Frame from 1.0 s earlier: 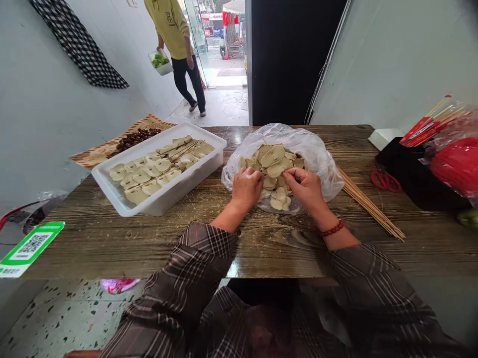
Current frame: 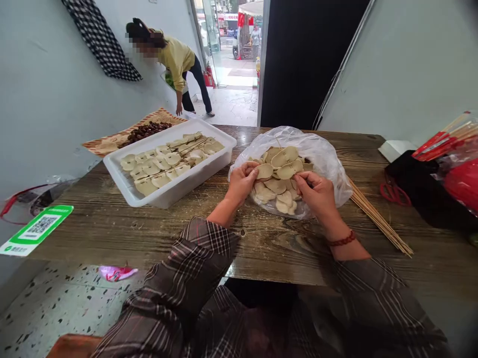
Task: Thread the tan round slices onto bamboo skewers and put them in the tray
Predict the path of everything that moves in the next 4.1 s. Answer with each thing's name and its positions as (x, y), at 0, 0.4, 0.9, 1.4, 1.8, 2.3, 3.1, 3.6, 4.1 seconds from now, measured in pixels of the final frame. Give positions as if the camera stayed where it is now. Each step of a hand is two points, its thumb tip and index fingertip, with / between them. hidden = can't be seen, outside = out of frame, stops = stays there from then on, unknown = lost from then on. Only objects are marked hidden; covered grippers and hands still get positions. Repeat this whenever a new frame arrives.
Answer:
bamboo skewer with tan slices: (288, 165) (269, 183) stops
tan round slice: (264, 171) (242, 157) (242, 157) (245, 159) (244, 160) (244, 160) (247, 162) (250, 162) (254, 163)
left hand: (261, 169)/(259, 168) (242, 159)/(237, 158) (242, 159)/(238, 159) (246, 162)/(242, 161) (244, 162)/(240, 160) (242, 161)/(238, 160) (246, 163)/(241, 164) (250, 165)/(246, 166) (256, 162)/(258, 164)
right hand: (295, 177)/(291, 181) (281, 191)/(280, 198) (280, 193)/(279, 199) (280, 193)/(280, 200) (279, 194)/(279, 200) (279, 194)/(278, 199) (278, 193)/(277, 199) stops

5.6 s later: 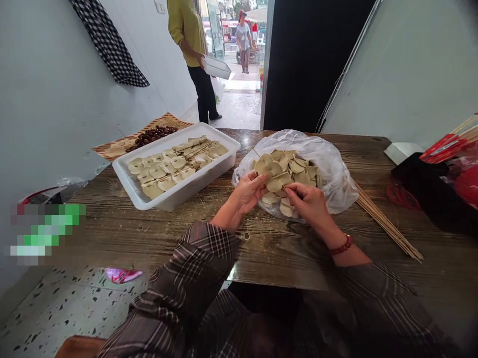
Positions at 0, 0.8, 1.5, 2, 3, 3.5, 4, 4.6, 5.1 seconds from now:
bamboo skewer with tan slices: (279, 181) (294, 162) (292, 163) (288, 166) (269, 187) stops
tan round slice: (273, 170) (289, 148) (287, 148) (282, 152) (258, 175) stops
tan round slice: hidden hidden (258, 168) (251, 171) (241, 162) (240, 161) stops
left hand: (271, 172)/(270, 169) (273, 187)/(273, 185) (254, 168)/(250, 165) (256, 169)/(251, 166) (236, 160)/(236, 159) (237, 160)/(236, 158) (238, 161)/(234, 158) stops
right hand: (284, 189)/(281, 194) (300, 177)/(296, 180) (299, 178)/(295, 181) (297, 181)/(293, 184) (282, 197)/(280, 201) stops

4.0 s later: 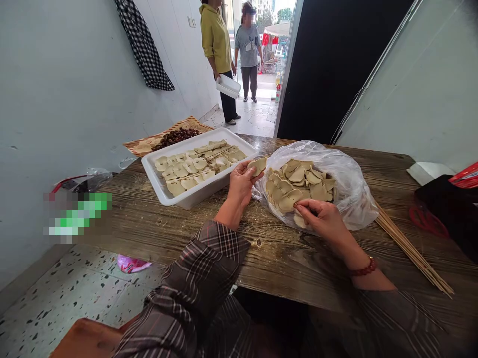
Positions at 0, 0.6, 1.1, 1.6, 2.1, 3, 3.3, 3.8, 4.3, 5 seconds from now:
tan round slice: (258, 166) (256, 167) (256, 166) (258, 166) (259, 167) (259, 167) (261, 169) (263, 169) (266, 170) (270, 171)
left hand: (257, 167)/(254, 163) (256, 169)/(252, 165) (255, 168)/(251, 164) (258, 169)/(255, 165) (259, 170)/(257, 165) (259, 168)/(255, 167) (262, 169)/(258, 170) (262, 170)/(259, 168) (265, 170)/(259, 170) (272, 170)/(273, 169)

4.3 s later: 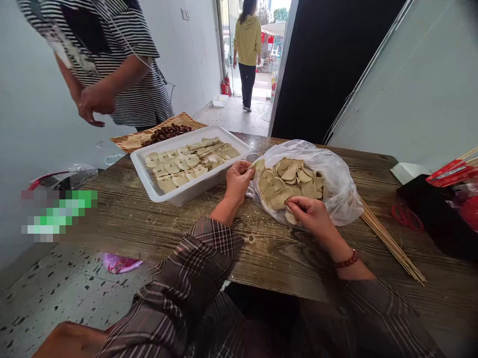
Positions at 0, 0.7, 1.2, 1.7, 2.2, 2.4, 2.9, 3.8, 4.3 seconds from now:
bamboo skewer with tan slices: (275, 192) (275, 190) (276, 190) (277, 192) (277, 192) (278, 190) (270, 189) (273, 189) (242, 156)
tan round slice: (267, 180) (268, 181) (268, 181) (268, 180) (268, 181) (269, 179) (263, 177) (266, 180) (233, 149)
tan round slice: (258, 168) (263, 169) (261, 168) (261, 169) (260, 170) (263, 167) (257, 167) (250, 173) (220, 144)
left hand: (258, 169)/(251, 168) (264, 168)/(266, 167) (266, 171)/(265, 170) (264, 176)/(263, 170) (263, 177)/(262, 169) (263, 173)/(263, 168) (264, 171)/(263, 167) (257, 172)/(259, 170) (261, 174)/(261, 174)
right hand: (288, 204)/(285, 208) (289, 201)/(286, 204) (293, 199)/(289, 204) (293, 200)/(289, 206) (293, 201)/(289, 206) (293, 200)/(289, 205) (285, 204)/(281, 205) (285, 205)/(284, 203) (260, 167)/(262, 169)

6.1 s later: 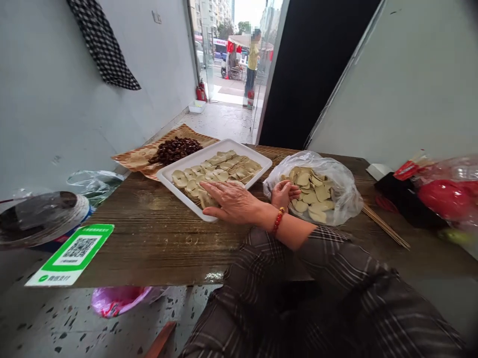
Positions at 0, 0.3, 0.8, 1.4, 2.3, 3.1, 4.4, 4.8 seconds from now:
bare bamboo skewer: hidden hidden hidden hidden (375, 198) (376, 197) (349, 183) (366, 181)
right hand: (200, 214)/(198, 189) (203, 217)/(202, 195) (306, 182)/(305, 166) (359, 206)/(369, 199) (381, 205)/(375, 209) (382, 202)/(373, 202) (347, 173)/(339, 176) (364, 169)/(359, 171)

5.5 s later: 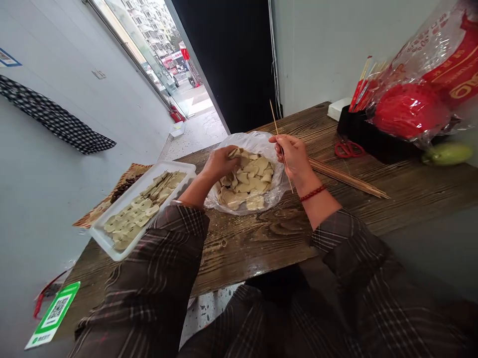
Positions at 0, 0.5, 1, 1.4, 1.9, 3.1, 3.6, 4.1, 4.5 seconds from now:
bare bamboo skewer: (282, 149) (280, 153) (268, 159) (261, 175) (258, 199) (259, 205) (260, 206) stops
tan round slice: hidden hidden (235, 179) (221, 178) (213, 187) (209, 187) (209, 187) (212, 187) (215, 188)
left hand: (238, 162)/(242, 154) (231, 181)/(234, 177) (234, 189)/(243, 181) (220, 175)/(221, 176) (216, 190)/(216, 186) (209, 188)/(209, 185) (209, 188)/(209, 186) (212, 190)/(214, 188) (218, 189)/(219, 190)
right hand: (274, 136)/(270, 143) (274, 141)/(269, 146) (262, 150)/(258, 155) (249, 164)/(242, 161) (239, 196)/(233, 195) (240, 206)/(232, 202) stops

